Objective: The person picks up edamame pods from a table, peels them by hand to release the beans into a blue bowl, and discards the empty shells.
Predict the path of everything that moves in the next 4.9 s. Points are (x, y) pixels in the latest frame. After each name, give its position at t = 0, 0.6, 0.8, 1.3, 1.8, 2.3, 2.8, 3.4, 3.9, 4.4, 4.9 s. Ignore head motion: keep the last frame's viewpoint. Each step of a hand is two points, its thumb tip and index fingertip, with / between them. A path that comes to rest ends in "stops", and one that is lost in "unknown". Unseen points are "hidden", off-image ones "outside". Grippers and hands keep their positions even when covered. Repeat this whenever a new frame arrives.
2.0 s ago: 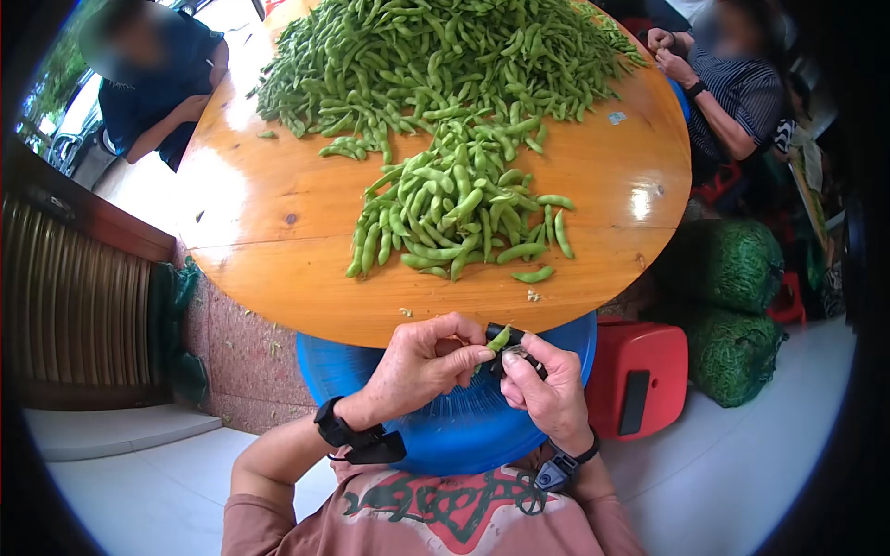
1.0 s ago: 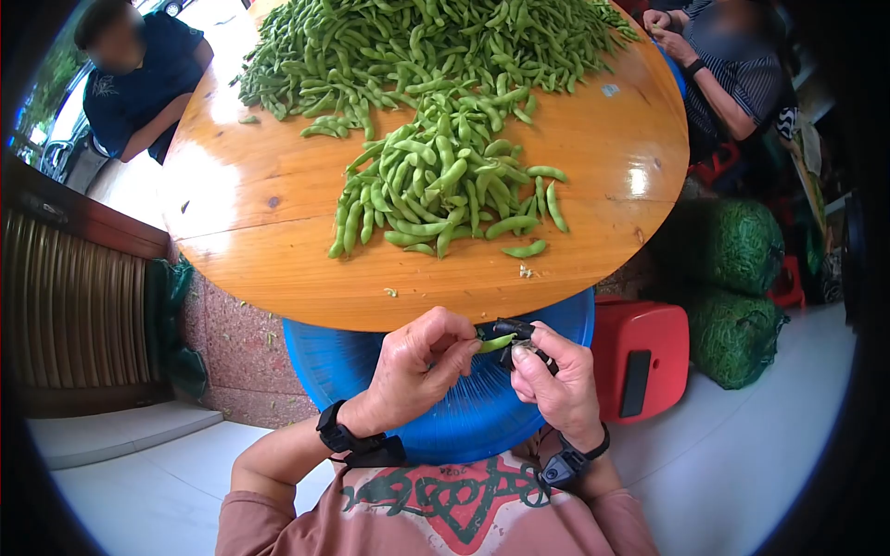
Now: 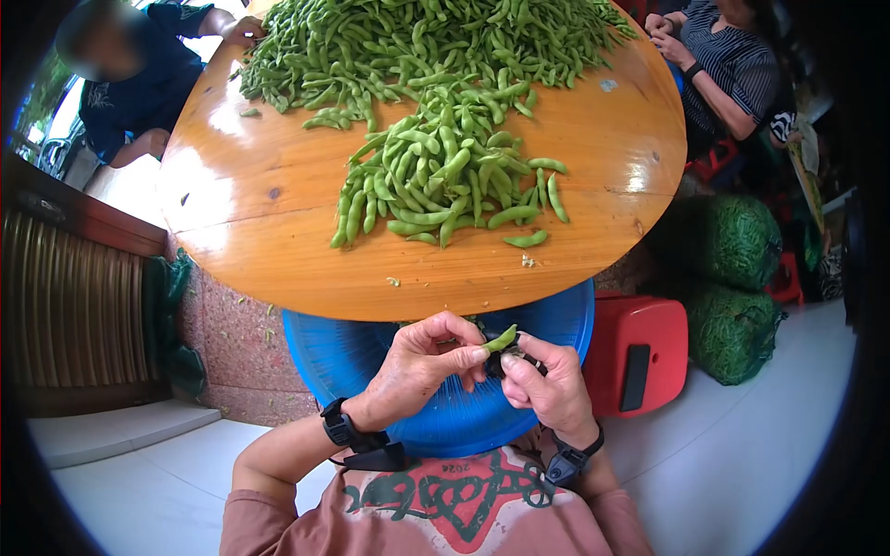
green edamame pod: (499, 341) (501, 355) (503, 355) (475, 374) (487, 363) (481, 354) (482, 349) (488, 365) (489, 362) (491, 370) (489, 361)
left hand: (479, 349)/(481, 343) (483, 359)/(471, 345) (486, 372)/(487, 343) (483, 368)/(477, 374) (490, 393)/(481, 373) (481, 383)/(478, 367) (473, 369)/(473, 363) (479, 373)/(487, 375) (481, 356)/(485, 374) (492, 362)/(493, 384) (486, 366)/(480, 376)
right hand: (507, 359)/(502, 365) (503, 366)/(494, 368) (505, 369)/(495, 371) (492, 394)/(495, 392) (497, 384)/(496, 392) (491, 379)/(494, 387) (489, 379)/(495, 383) (493, 344)/(498, 350) (497, 350)/(498, 336) (495, 349)/(501, 334) (489, 358)/(492, 347)

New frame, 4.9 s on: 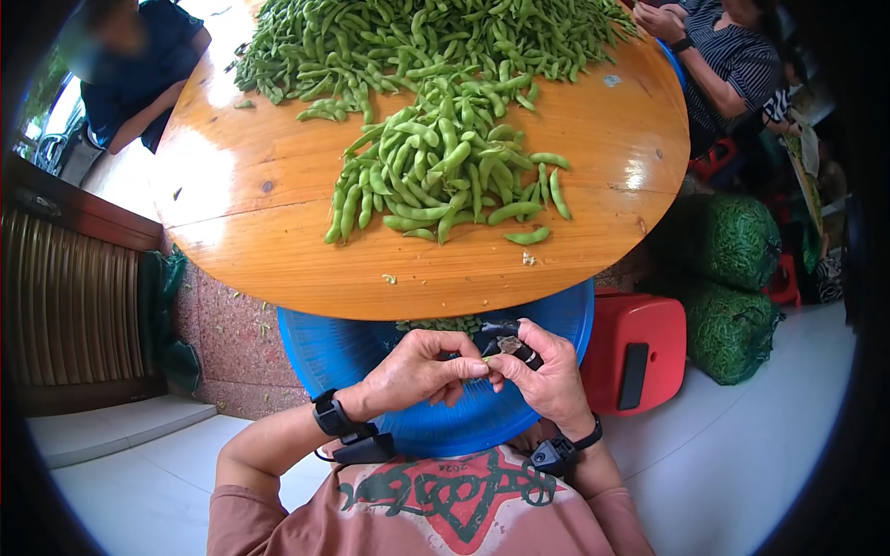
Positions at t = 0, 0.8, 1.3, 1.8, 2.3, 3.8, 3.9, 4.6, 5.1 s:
green edamame pod: (488, 361) (470, 345) (622, 341) hidden hidden hidden hidden hidden hidden
green edamame pod: (528, 236) (528, 236) (528, 236) (541, 291) (495, 328) (469, 336) (470, 337) (620, 318) hidden
green edamame pod: (515, 210) (515, 210) (515, 210) (515, 210) (515, 210) (515, 210) (515, 210) (515, 210) (528, 292)
left hand: (485, 367)/(478, 377) (471, 349)/(475, 357) (514, 310)/(517, 294) (527, 302)/(517, 285) (482, 348)/(475, 345) (468, 340)/(490, 328) (471, 347)/(488, 339) (500, 298)/(509, 280) (513, 302)/(516, 308)
right hand: (488, 359)/(491, 347) (475, 349)/(478, 347) (653, 320)/(649, 316) (565, 319)/(556, 329) (504, 347)/(508, 361) (482, 357)/(480, 350) (481, 355)/(481, 347) (635, 335)/(637, 322) (556, 319)/(542, 314)

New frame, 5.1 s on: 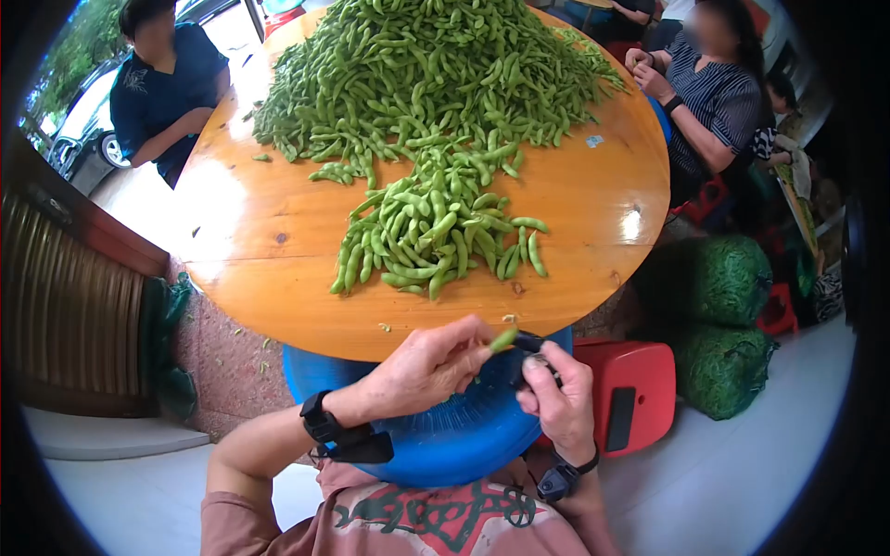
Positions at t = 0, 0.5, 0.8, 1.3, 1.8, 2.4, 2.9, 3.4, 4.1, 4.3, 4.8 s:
green edamame pod: (502, 341) (462, 374) (459, 390) (456, 379) (464, 386) (517, 386) hidden hidden hidden hidden hidden
green edamame pod: hidden hidden hidden hidden hidden hidden hidden (478, 332) (467, 379) (471, 391) (458, 394)
left hand: (487, 349)/(491, 354) (439, 381)/(442, 388) (461, 394)/(453, 381) (452, 382)/(470, 368) (456, 388)/(467, 399) (455, 420)/(461, 418) (511, 271)/(520, 254) (469, 343)/(459, 329) (459, 392)/(445, 387) (460, 399)/(450, 381) (451, 401)/(466, 375)
right hand: (527, 363)/(515, 359) (469, 381)/(457, 379) (466, 400)/(462, 397) (468, 392)/(470, 387) (478, 390)/(479, 399) (535, 391)/(528, 394) (600, 369)/(600, 361) (510, 358)/(500, 346) (474, 389)/(468, 393) (483, 392)/(469, 393) (467, 403)/(471, 400)

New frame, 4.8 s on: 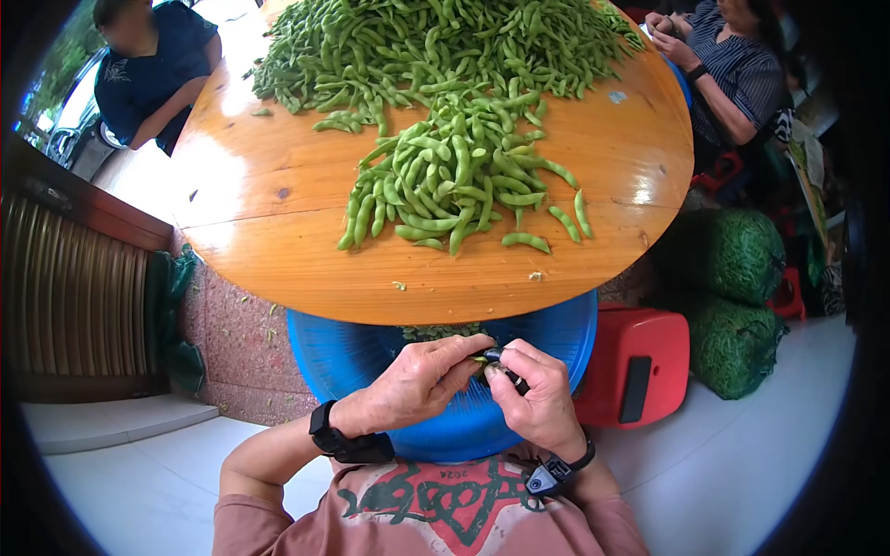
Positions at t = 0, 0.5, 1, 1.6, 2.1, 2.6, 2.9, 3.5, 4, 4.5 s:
green edamame pod: (481, 361) (623, 342) hidden hidden hidden hidden hidden hidden hidden hidden
green edamame pod: (527, 240) (527, 240) (552, 295) (499, 334) (497, 366) (480, 356) (468, 335) (485, 353) (479, 349) (604, 335)
left hand: (473, 369)/(490, 339) (505, 319)/(518, 299) (529, 313)/(525, 303) (480, 349)/(474, 343) (490, 379)/(487, 380) (478, 354)/(489, 348) (468, 346)/(479, 347) (477, 354)/(485, 370) (481, 347)/(501, 345) (500, 387)/(508, 378)
right hand: (492, 371)/(495, 368) (634, 355)/(633, 345) (564, 322)/(557, 328) (509, 351)/(502, 355) (505, 375)/(501, 373) (491, 365)/(493, 363) (479, 360)/(479, 354) (502, 359)/(504, 373) (496, 365)/(500, 361) (625, 350)/(627, 348)

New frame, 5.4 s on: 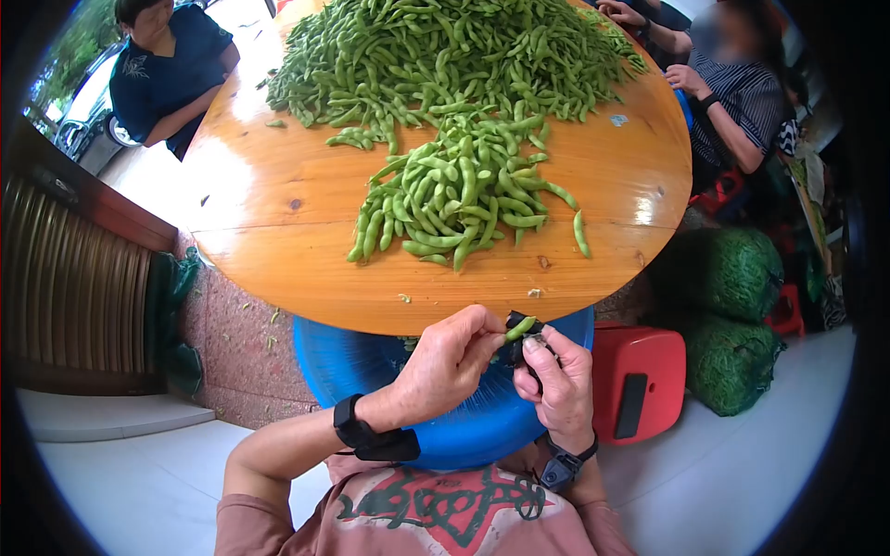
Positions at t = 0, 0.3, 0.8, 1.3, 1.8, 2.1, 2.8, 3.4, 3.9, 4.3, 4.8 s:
green edamame pod: (520, 328) (507, 351) (489, 367) (485, 360) (488, 357) (493, 370) (567, 363) hidden hidden hidden hidden
green edamame pod: (580, 234) (580, 234) (580, 234) (580, 234) (580, 234) (580, 234) (580, 234) (586, 230) (515, 332) (508, 369) (491, 370)
left hand: (497, 338)/(496, 342) (486, 354)/(489, 360) (497, 371)/(491, 367) (483, 362)/(500, 347) (490, 365)/(493, 372) (488, 368)/(493, 387) (489, 416)/(502, 405) (564, 250)/(571, 236) (502, 349)/(496, 348) (484, 378)/(496, 353) (487, 374)/(496, 351)
right hand: (528, 340)/(516, 342) (521, 352)/(508, 347) (499, 385)/(498, 378) (491, 375)/(494, 369) (502, 369)/(504, 367) (508, 372)/(511, 384) (586, 371)/(583, 368) (626, 346)/(625, 335) (526, 345)/(514, 341) (523, 361)/(506, 360) (504, 383)/(505, 376)

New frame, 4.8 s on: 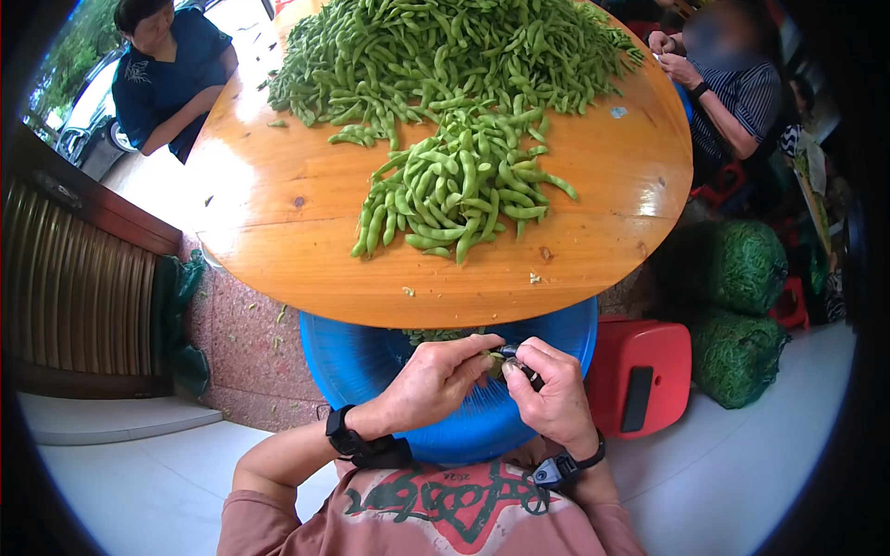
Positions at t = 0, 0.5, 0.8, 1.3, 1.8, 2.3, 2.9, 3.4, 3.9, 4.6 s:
green edamame pod: hidden hidden hidden hidden hidden hidden (454, 231) (485, 308) (473, 361) (484, 365)
left hand: (491, 365)/(500, 342) (491, 369)/(484, 365) (489, 374)/(482, 369) (489, 374)/(481, 372) (484, 359)/(484, 369) (476, 375)/(492, 376) (455, 258)/(460, 234) (468, 322)/(475, 317) (468, 371)/(466, 380) (480, 363)/(485, 365)
right hand: (508, 375)/(509, 367) (520, 374)/(517, 382) (512, 370)/(505, 369) (518, 376)/(512, 384) (502, 368)/(506, 364) (505, 361)/(507, 369) (612, 339)/(612, 333) (504, 326)/(493, 317) (492, 362)/(480, 360) (516, 358)/(513, 348)

